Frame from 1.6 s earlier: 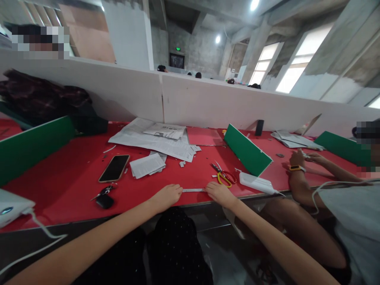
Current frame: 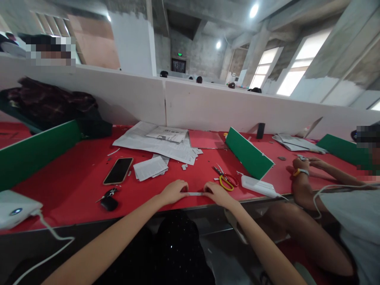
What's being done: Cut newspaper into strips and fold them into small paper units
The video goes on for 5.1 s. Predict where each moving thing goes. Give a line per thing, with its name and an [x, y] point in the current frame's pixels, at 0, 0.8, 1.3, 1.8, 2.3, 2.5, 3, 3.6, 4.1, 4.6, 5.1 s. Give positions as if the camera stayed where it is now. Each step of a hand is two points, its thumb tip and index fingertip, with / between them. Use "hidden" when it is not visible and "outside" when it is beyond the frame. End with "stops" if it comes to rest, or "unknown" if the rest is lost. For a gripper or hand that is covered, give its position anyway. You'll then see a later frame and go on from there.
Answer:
folded newspaper strip: [195, 194] [195, 186] [188, 185] [191, 188] [190, 186] [191, 184] [191, 184] [190, 185] [193, 188] stops
left hand: [189, 193]/[188, 192] [191, 193]/[190, 193] [191, 182]/[189, 189] [192, 186]/[190, 192] [190, 183]/[192, 185] [191, 183]/[193, 185] [191, 179]/[194, 184] [195, 184]/[195, 184] [196, 190]/[196, 176] stops
right hand: [204, 193]/[205, 193] [205, 179]/[203, 177] [192, 175]/[191, 174] [197, 175]/[197, 175] [194, 191]/[191, 190] [197, 187]/[194, 187] [196, 190]/[191, 190] [199, 191]/[196, 189] [194, 183]/[194, 179] [197, 188]/[195, 186] [200, 186]/[200, 188]

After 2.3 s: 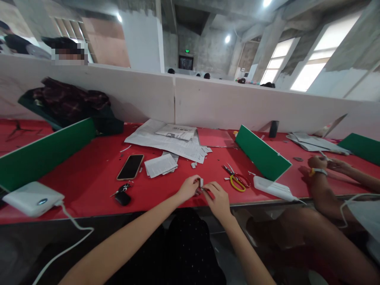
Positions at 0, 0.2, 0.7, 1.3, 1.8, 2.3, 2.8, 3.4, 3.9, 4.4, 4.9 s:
left hand: [201, 181]/[203, 184] [201, 182]/[203, 184] [202, 177]/[204, 182] [206, 182]/[205, 183] [207, 188]/[207, 175] [204, 192]/[207, 173] [205, 190]/[207, 172] [204, 191]/[203, 191] [201, 186]/[201, 187] [201, 189]/[204, 183] [201, 180]/[201, 180]
right hand: [206, 190]/[202, 189] [209, 186]/[206, 186] [207, 189]/[202, 188] [210, 190]/[207, 188] [205, 182]/[205, 178] [208, 186]/[206, 185] [211, 185]/[211, 187] [206, 188]/[200, 183] [203, 188]/[198, 185] [211, 178]/[209, 179] [203, 175]/[203, 178]

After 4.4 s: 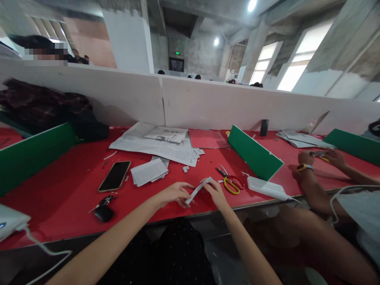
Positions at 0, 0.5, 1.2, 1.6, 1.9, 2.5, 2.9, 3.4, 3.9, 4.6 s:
folded newspaper strip: [197, 191] [191, 185] [186, 193] [188, 192] [188, 194] [192, 195] [190, 192] [194, 192] [197, 191] [199, 189]
left hand: [193, 196]/[196, 188] [192, 186]/[192, 185] [189, 182]/[190, 182] [193, 188]/[192, 182] [193, 188]/[194, 178] [196, 195]/[196, 175] [193, 191]/[194, 174] [191, 194]/[196, 181] [191, 197]/[198, 182] [190, 194]/[196, 178]
right hand: [204, 183]/[201, 184] [194, 180]/[195, 183] [194, 189]/[187, 186] [196, 191]/[188, 186] [196, 186]/[193, 181] [197, 184]/[194, 182] [197, 186]/[194, 183] [197, 192]/[194, 189] [201, 192]/[195, 190] [197, 190]/[193, 187]

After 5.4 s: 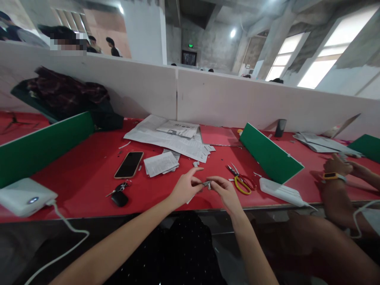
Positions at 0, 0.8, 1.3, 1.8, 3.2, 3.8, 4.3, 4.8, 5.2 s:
left hand: [205, 186]/[204, 170] [206, 188]/[207, 172] [205, 187]/[207, 171] [209, 188]/[211, 172] [204, 178]/[204, 177] [205, 184]/[201, 183] [206, 185]/[207, 181] [205, 183]/[206, 186] [200, 182]/[199, 185]
right hand: [211, 182]/[207, 178] [208, 187]/[207, 184] [206, 188]/[208, 184] [212, 183]/[210, 185] [210, 196]/[201, 193] [211, 189]/[209, 187] [212, 186]/[209, 186] [209, 184]/[207, 184] [206, 182]/[203, 184]

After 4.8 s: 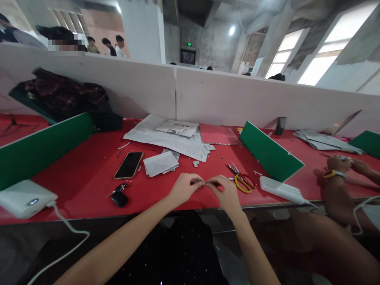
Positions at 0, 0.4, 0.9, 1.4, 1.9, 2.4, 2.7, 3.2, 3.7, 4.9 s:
folded newspaper strip: [205, 183] [202, 181] [200, 179] [206, 185] [206, 191] [197, 190] [200, 180] [204, 180] [204, 182] [211, 160]
left hand: [204, 183]/[206, 186] [200, 181]/[199, 184] [198, 179]/[198, 184] [202, 181]/[203, 185] [204, 187]/[201, 191] [199, 189]/[197, 193] [202, 185]/[204, 184] [204, 183]/[204, 178] [201, 179]/[201, 185] [197, 167]/[197, 163]
right hand: [209, 183]/[207, 184] [206, 181]/[203, 183] [205, 179]/[203, 179] [209, 181]/[207, 182] [206, 188]/[205, 183] [200, 189]/[200, 186] [205, 181]/[206, 179] [209, 181]/[209, 179] [208, 182]/[209, 181] [213, 160]/[212, 159]

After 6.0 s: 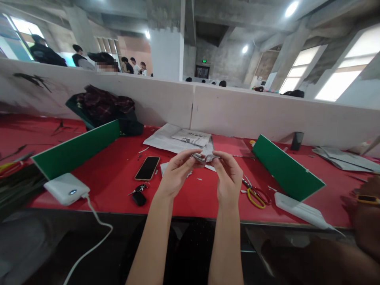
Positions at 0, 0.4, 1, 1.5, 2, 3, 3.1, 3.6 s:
folded newspaper strip: [210, 158] [207, 168] [213, 166] [218, 170] [217, 184] [212, 165] [212, 166] [218, 179]
small folded paper unit: [199, 158] [199, 156] [205, 158] [200, 161] [207, 167] [206, 162] [206, 162] [207, 167]
left hand: [197, 158]/[201, 151] [197, 157]/[199, 147] [204, 160]/[202, 154] [198, 160]/[196, 154] [204, 165]/[203, 160] [206, 162]/[206, 161] [206, 162]/[206, 162] [206, 164]/[210, 164]
right hand: [216, 160]/[214, 154] [215, 168]/[211, 164] [217, 165]/[214, 164] [225, 168]/[221, 166] [223, 183]/[222, 180] [218, 169]/[210, 162] [217, 169]/[210, 162] [214, 178]/[210, 172]

